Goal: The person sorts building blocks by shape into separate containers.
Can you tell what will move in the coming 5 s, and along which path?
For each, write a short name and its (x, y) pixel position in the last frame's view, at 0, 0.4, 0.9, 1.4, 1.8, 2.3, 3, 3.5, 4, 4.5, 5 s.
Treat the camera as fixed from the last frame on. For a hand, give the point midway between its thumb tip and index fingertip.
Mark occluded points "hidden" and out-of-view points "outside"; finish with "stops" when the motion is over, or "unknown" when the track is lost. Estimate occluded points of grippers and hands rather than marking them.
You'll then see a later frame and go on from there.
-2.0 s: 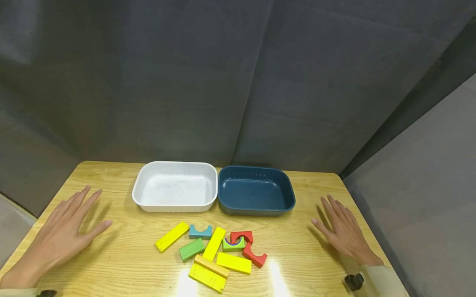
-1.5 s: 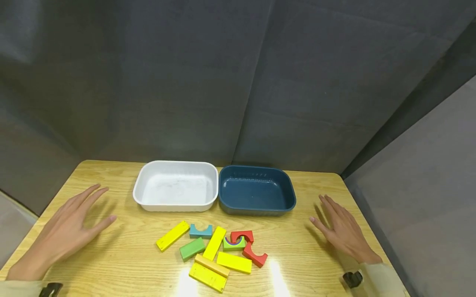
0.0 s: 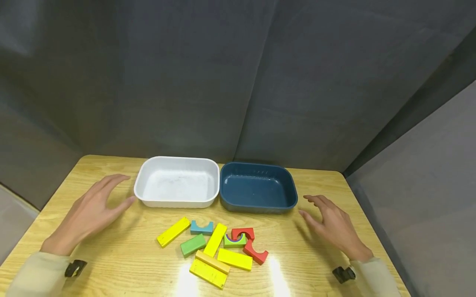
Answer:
left hand: (142, 186) (150, 183) (155, 178) (160, 176) stops
right hand: (307, 203) (297, 204) (283, 205) (273, 209) (263, 216) (249, 228) (239, 252) stops

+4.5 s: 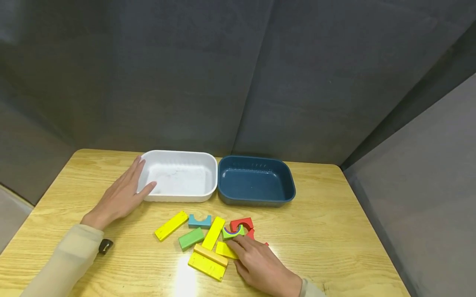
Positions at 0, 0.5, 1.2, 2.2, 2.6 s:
yellow rectangular block: (233, 252) (233, 253) (237, 251) (232, 222) (226, 200)
right hand: (237, 247) (237, 248) (240, 249) (238, 220) (232, 199)

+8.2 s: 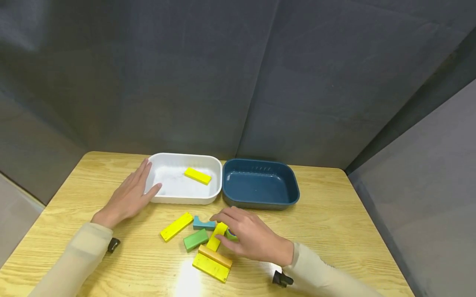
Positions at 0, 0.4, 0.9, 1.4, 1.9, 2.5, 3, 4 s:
right hand: (222, 227) (218, 244) (212, 268) (212, 274) (214, 267) stops

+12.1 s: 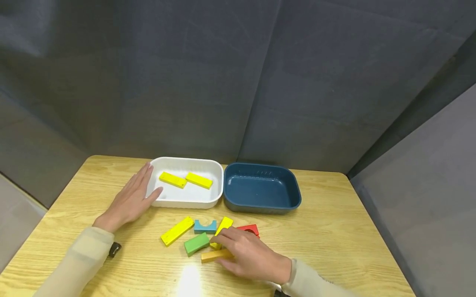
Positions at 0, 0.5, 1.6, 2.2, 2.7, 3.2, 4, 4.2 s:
orange rectangular block: (218, 255) (218, 255) (218, 257) (218, 258) (218, 257) (219, 249) (211, 210) hidden
right hand: (222, 249) (222, 252) (220, 254) (220, 254) (221, 254) (222, 247) (216, 210) unknown

